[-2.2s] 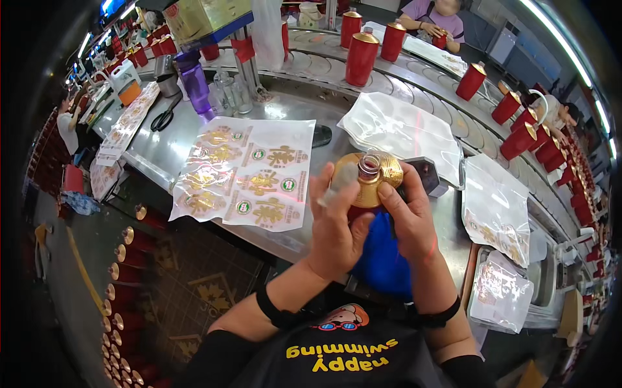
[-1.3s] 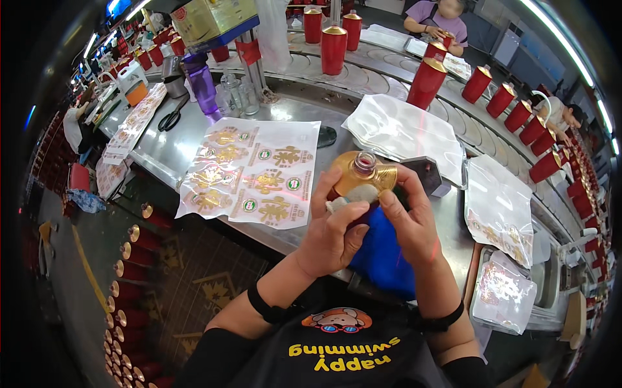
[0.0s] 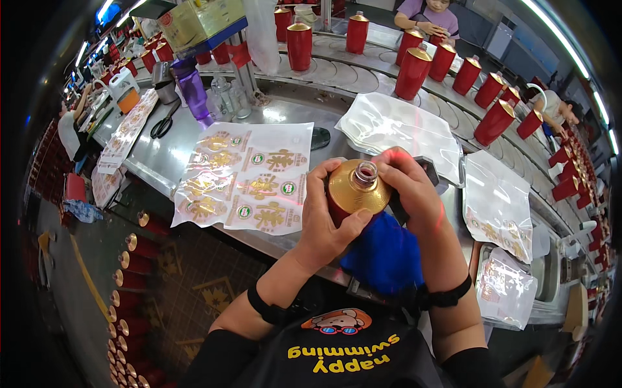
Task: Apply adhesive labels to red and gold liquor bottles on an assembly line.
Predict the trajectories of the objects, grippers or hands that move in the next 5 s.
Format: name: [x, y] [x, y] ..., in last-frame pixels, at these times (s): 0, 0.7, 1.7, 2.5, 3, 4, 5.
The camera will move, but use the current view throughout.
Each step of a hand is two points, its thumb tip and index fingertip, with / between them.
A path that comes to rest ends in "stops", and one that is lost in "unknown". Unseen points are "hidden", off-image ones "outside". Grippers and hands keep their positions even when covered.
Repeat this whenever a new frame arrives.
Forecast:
red bottle with gold shoulder: [356, 197] [349, 212] stops
gold ring-shaped label: [363, 191] [353, 202] [350, 206] stops
left hand: [366, 214]/[337, 165] [317, 180]/[337, 162] [352, 216]/[335, 169] [325, 203]/[337, 176] [356, 235]/[323, 174] [355, 240]/[335, 170] [354, 223]/[325, 176]
right hand: [377, 165]/[376, 166] [367, 239]/[386, 185] [364, 237]/[381, 189] [369, 235]/[382, 192] [367, 238]/[379, 196] [405, 188]/[411, 179] [363, 236]/[376, 197]

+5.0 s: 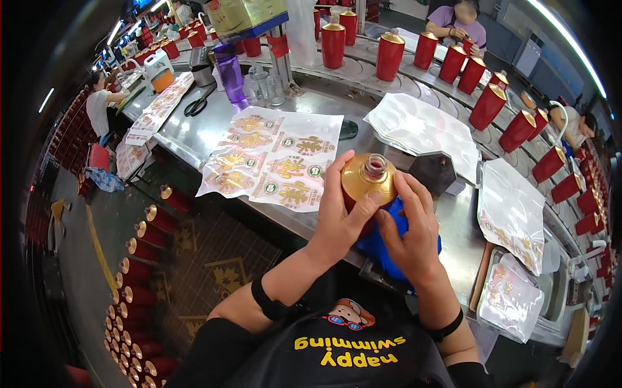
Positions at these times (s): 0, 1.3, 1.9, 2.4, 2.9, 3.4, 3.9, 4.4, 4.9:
green plastic squeegee: hidden hidden [402, 202] [418, 161] hidden hidden hidden hidden hidden
left hand: [375, 197]/[351, 156] [369, 220]/[362, 185] [380, 216]/[359, 153] [365, 219]/[362, 155] [376, 196]/[360, 155] [370, 187]/[357, 147] [376, 187]/[360, 149] [367, 205]/[345, 164] [390, 222]/[392, 191]
right hand: [381, 215]/[397, 177] [386, 214]/[399, 178] [400, 201]/[405, 187] [416, 151]/[417, 139] [374, 216]/[396, 158] [377, 215]/[406, 160] [386, 188]/[397, 158] [370, 213]/[392, 159] [370, 213]/[391, 161]

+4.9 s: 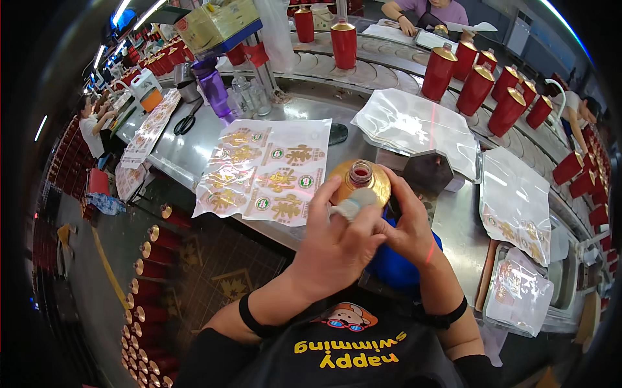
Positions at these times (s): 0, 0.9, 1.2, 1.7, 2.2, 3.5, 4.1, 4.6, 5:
red bottle with gold shoulder: [359, 196] [361, 195] [365, 193] [368, 196] [370, 207] [362, 199] [366, 198] [368, 203] [365, 205]
green plastic squeegee: hidden [395, 170] [410, 155] [401, 165] [403, 160] [390, 233] [375, 225] [433, 196] [420, 207]
gold ring-shaped label: [361, 188] [360, 192] [365, 192] [369, 195] [371, 205] [362, 194] [365, 193] [369, 197] [365, 200]
left hand: [381, 235]/[379, 205] [375, 216]/[347, 161] [377, 217]/[352, 159] [376, 223]/[357, 159] [375, 234]/[365, 169] [367, 229]/[349, 161] [380, 224]/[341, 168] [373, 231]/[341, 178] [364, 246]/[356, 222]
right hand: [360, 225]/[380, 167] [396, 163]/[395, 144] [411, 152]/[418, 137] [405, 157]/[404, 141] [405, 154]/[406, 139] [398, 230]/[394, 213] [387, 231]/[375, 213] [429, 193]/[430, 158] [365, 239]/[387, 169]

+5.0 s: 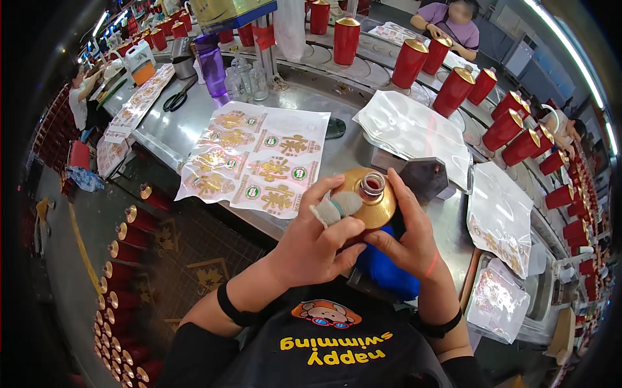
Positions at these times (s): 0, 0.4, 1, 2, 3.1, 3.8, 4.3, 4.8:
red bottle with gold shoulder: [365, 206] [364, 207] [364, 206] [374, 203] [410, 215] stops
green plastic squeegee: [425, 214] [412, 224] [388, 241] [469, 244] hidden hidden hidden hidden
white translucent cover sheet: [414, 131] [414, 131] [414, 131] [414, 131] [409, 132] [423, 145] [422, 147] [414, 131]
gold ring-shaped label: [369, 202] [367, 201] [368, 200] [387, 144] hidden hidden hidden hidden
left hand: [364, 247]/[364, 224] [369, 246]/[382, 227] [374, 238]/[350, 170] [382, 191]/[380, 158] [357, 120]/[355, 119] [395, 115]/[397, 116] [398, 115]/[401, 116] [368, 118]/[368, 121]
right hand: [364, 241]/[393, 173] [366, 236]/[392, 173] [394, 250]/[388, 229] [478, 240]/[482, 226] [476, 143]/[468, 129] [403, 129]/[410, 124] [404, 126]/[403, 126] [425, 132]/[425, 128]

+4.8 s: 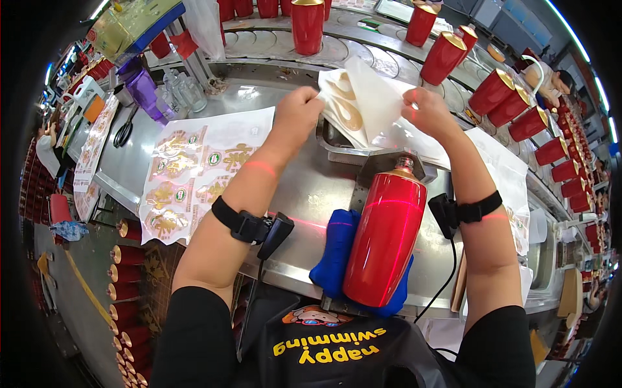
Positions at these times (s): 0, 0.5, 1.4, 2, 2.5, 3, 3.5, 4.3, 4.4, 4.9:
red bottle with gold shoulder: [385, 236] [385, 236] [388, 238] [395, 247] [388, 239] [383, 242] [375, 244] [364, 246] [361, 246] [360, 242]
white translucent cover sheet: [387, 109] [423, 118] [519, 148] [460, 340] [470, 352] stops
gold character label with green seal: hidden hidden hidden hidden hidden [510, 227] [521, 209] [522, 222] [521, 220] [529, 215]
left hand: [322, 105]/[324, 108] [350, 144]/[349, 112] [373, 272]/[362, 211] [367, 287]/[358, 218] [371, 306]/[356, 230] [362, 297]/[350, 231] [359, 303]/[344, 233] [349, 306]/[333, 238] [345, 304]/[330, 238] [345, 299]/[326, 235]
right hand: [400, 109]/[400, 103] [447, 140]/[461, 142] [538, 166]/[533, 149] [486, 361]/[480, 361] [547, 296]/[553, 279] [514, 230]/[511, 221] [520, 205]/[524, 206] [522, 213]/[528, 218] [523, 207]/[529, 214] [539, 203]/[540, 203]

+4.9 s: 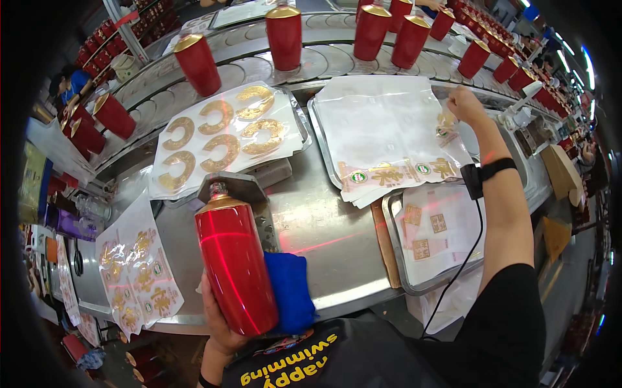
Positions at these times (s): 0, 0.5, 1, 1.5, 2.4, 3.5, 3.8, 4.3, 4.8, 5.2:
red bottle with gold shoulder: [234, 265] [246, 263] [251, 259] [246, 257] [234, 269] [232, 267] [235, 266] [247, 258] [233, 268] [238, 258]
gold character label with green seal: [446, 124] [393, 106] [370, 117] [287, 295] [238, 268] [235, 266] [238, 266] [249, 256] [230, 259] [240, 255]
left hand: [260, 315]/[202, 274] [275, 320]/[210, 267] [278, 317]/[219, 263] [275, 311]/[215, 266] [258, 304]/[225, 252] [253, 294]/[212, 232] [252, 299]/[210, 233] [269, 317]/[214, 269] [252, 322]/[199, 264] [248, 315]/[207, 267]
right hand: [449, 105]/[452, 105] [397, 86]/[404, 87] [375, 104]/[381, 101] [315, 269]/[351, 248] [247, 244]/[235, 215] [244, 257]/[230, 213] [252, 253]/[239, 204] [293, 319]/[276, 252] [274, 329]/[268, 247] [284, 320]/[274, 248]

